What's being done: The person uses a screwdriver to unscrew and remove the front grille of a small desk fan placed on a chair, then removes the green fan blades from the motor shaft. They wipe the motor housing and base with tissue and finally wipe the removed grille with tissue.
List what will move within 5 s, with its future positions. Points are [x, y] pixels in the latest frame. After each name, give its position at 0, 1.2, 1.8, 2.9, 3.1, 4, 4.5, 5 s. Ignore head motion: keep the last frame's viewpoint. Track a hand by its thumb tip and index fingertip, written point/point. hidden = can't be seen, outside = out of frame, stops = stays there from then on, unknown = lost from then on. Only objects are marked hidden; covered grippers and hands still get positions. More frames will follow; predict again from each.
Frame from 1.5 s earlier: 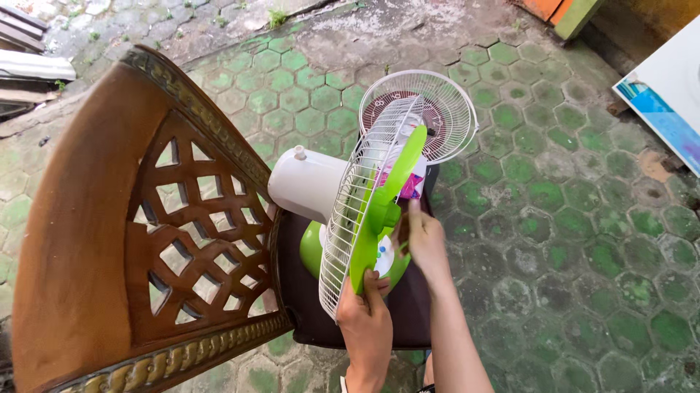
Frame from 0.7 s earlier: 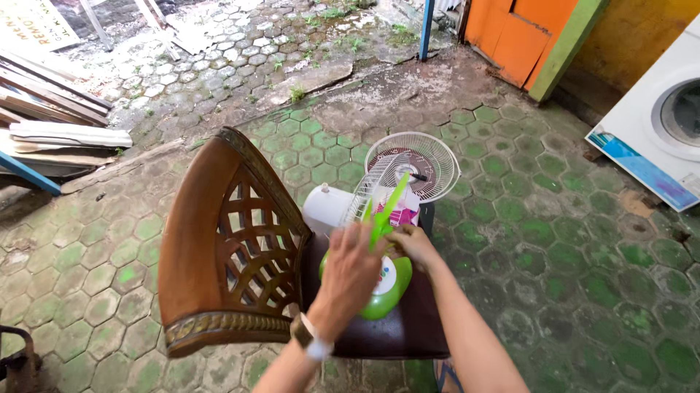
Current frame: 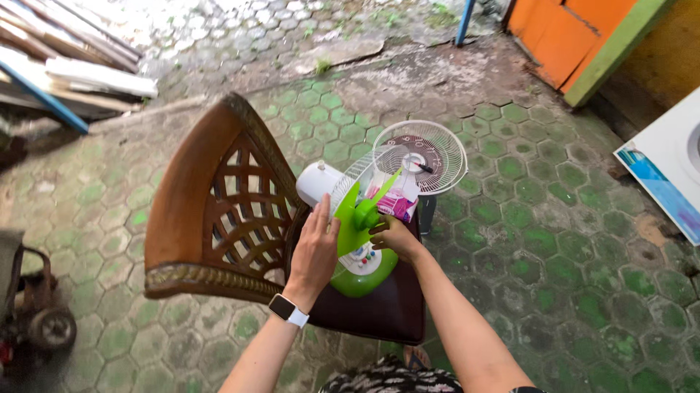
left hand: [329, 237]/[333, 217] [327, 248]/[322, 237] [325, 251]/[321, 237] [323, 250]/[319, 233] [324, 249]/[320, 232] [325, 249]/[321, 232] [331, 247]/[324, 234] [326, 257]/[319, 249]

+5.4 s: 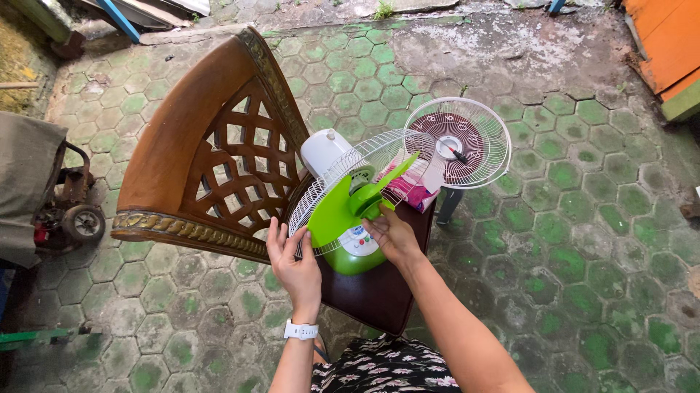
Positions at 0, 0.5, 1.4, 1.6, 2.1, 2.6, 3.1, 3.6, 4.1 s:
green fan blades: [359, 200] [360, 199] [361, 199] [372, 207] [472, 226] [522, 211] [511, 216] [464, 159] [445, 155]
green blade cap: [372, 210] [397, 234] [379, 206] hidden hidden hidden [523, 239] hidden hidden
left hand: [307, 234]/[305, 227] [306, 240]/[300, 223] [298, 227]/[296, 201] [305, 216]/[297, 195] [345, 189]/[330, 170] [415, 214]/[407, 187] [424, 232]/[427, 227] [431, 203]/[432, 206] [427, 178]/[423, 185]
right hand: [382, 205]/[374, 209] [402, 215]/[385, 212] [357, 211]/[370, 198] [365, 216]/[379, 203] [492, 241]/[475, 208] [561, 239]/[530, 181] [523, 206]/[511, 204] [461, 161]/[475, 143] [442, 159]/[448, 141]

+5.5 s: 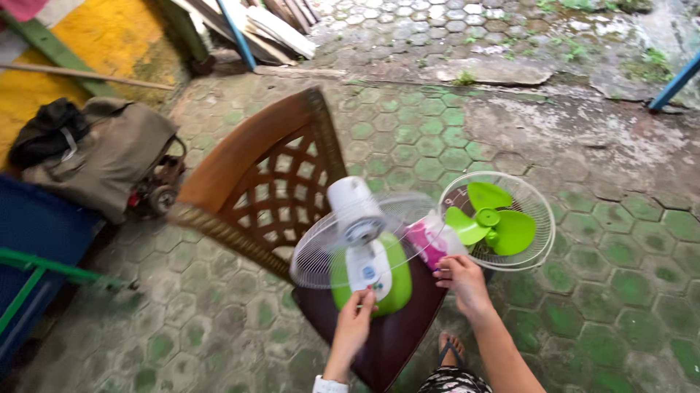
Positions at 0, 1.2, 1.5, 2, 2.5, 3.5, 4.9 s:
white rear wire grille: [363, 237] [370, 235] [374, 233] [372, 231] [372, 230] [380, 230] [378, 234]
white plastic lock nut: [364, 230] [363, 232] [359, 231] [358, 232] [361, 240] hidden [369, 247]
left hand: [372, 294]/[376, 293] [311, 244]/[318, 226] [324, 250]/[327, 232] [313, 252]/[318, 231] [315, 261]/[318, 238] [314, 260]/[320, 242] [315, 257]/[319, 244]
right hand: [447, 259]/[442, 259] [357, 232]/[370, 225] [364, 247]/[383, 220] [362, 241]/[380, 231] [393, 233]/[387, 236] [392, 237]/[391, 241] [402, 239]/[393, 242]

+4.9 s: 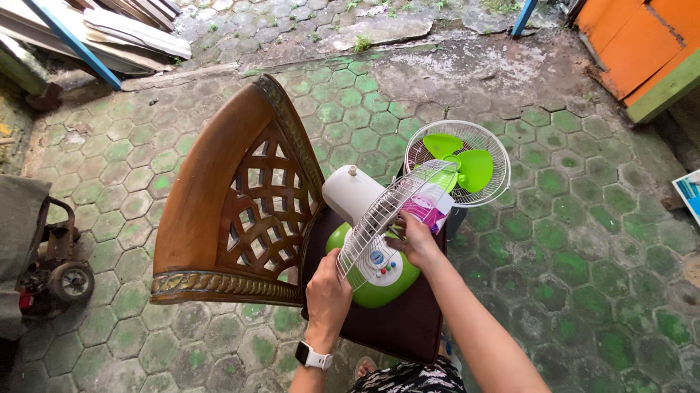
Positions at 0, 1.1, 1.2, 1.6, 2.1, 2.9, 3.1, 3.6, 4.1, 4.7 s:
white rear wire grille: [386, 215] [382, 216] [382, 215] [383, 217] [385, 217] [418, 222] [401, 213] [485, 202] [484, 166] [462, 167]
white plastic lock nut: [393, 230] [403, 241] [414, 250] [470, 264] [491, 246] [541, 200] [525, 223] [575, 228] [528, 201] [503, 211]
left hand: [341, 264]/[339, 248] [341, 267]/[336, 245] [344, 268]/[336, 245] [347, 271]/[333, 250] [341, 282]/[336, 261] [320, 249]/[334, 240] [310, 246]/[322, 235] [401, 205]/[404, 204] [437, 215]/[423, 212] [425, 225]/[417, 226]
right hand: [404, 211]/[395, 217] [405, 221]/[400, 227] [418, 230]/[410, 236] [458, 239]/[454, 236] [443, 175]/[446, 166] [524, 185]/[517, 168] [502, 199]/[498, 175] [568, 206]/[548, 206] [523, 181]/[522, 183] [491, 196]/[490, 198]

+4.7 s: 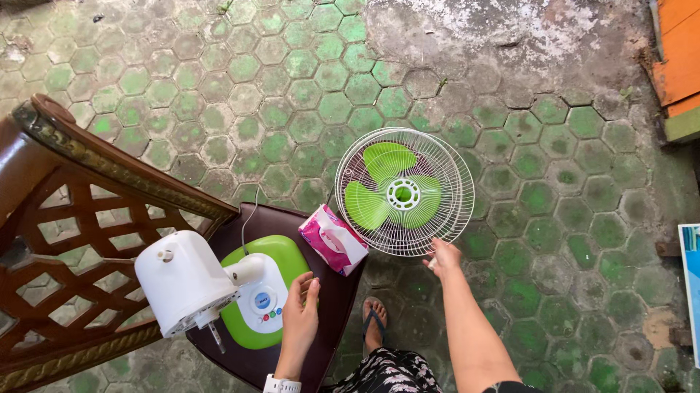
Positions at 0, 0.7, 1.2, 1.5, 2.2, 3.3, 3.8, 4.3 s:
white plastic lock nut: [432, 262] [401, 215] [391, 208] stops
white tissue: [335, 240] [335, 240] [335, 240] [341, 239] [285, 263] [190, 273] [182, 276] [232, 263]
left hand: [315, 283]/[313, 275] [313, 288]/[310, 281] [302, 300]/[300, 294] [302, 305]/[302, 300] [303, 334]/[307, 308] [213, 276]/[185, 234] [211, 279]/[186, 239] [207, 293]/[180, 255]
right hand: [432, 233]/[430, 234] [391, 201]/[399, 196] [396, 205]/[404, 204] [346, 229]/[347, 223] [334, 263]/[321, 218] [208, 282]/[197, 260] [208, 278]/[207, 262] [253, 256]/[256, 244]

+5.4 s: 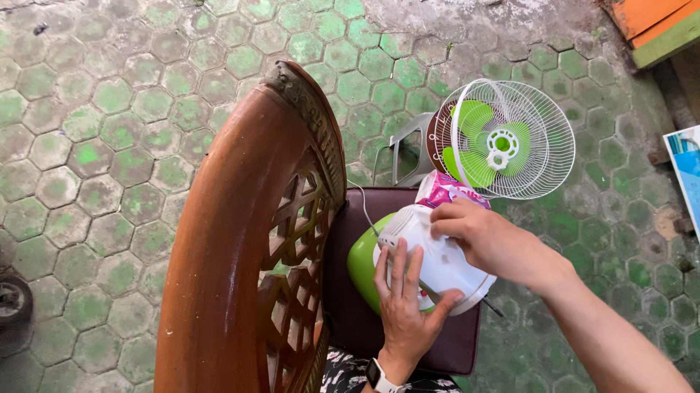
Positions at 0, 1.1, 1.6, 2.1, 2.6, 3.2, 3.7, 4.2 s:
white tissue: [446, 218] [410, 274] [471, 228] [454, 241] [459, 251] [443, 237] [441, 241] [455, 263]
green and white desk fan body: [421, 262] [416, 258] [420, 264] [432, 273] [436, 277] [437, 275] [440, 274] [433, 275]
left hand: [459, 296]/[417, 250] [433, 282]/[371, 234] [446, 281]/[374, 226] [436, 273]/[384, 227] [447, 250]/[434, 219] [433, 245]/[424, 216] [434, 247]/[424, 218] [421, 245]/[419, 216]
right hand: [455, 244]/[434, 234] [441, 294]/[420, 266] [469, 262]/[458, 242] [466, 239]/[457, 228] [467, 262]/[471, 252] [437, 253]/[440, 243] [424, 259]/[430, 243] [454, 288]/[455, 269]

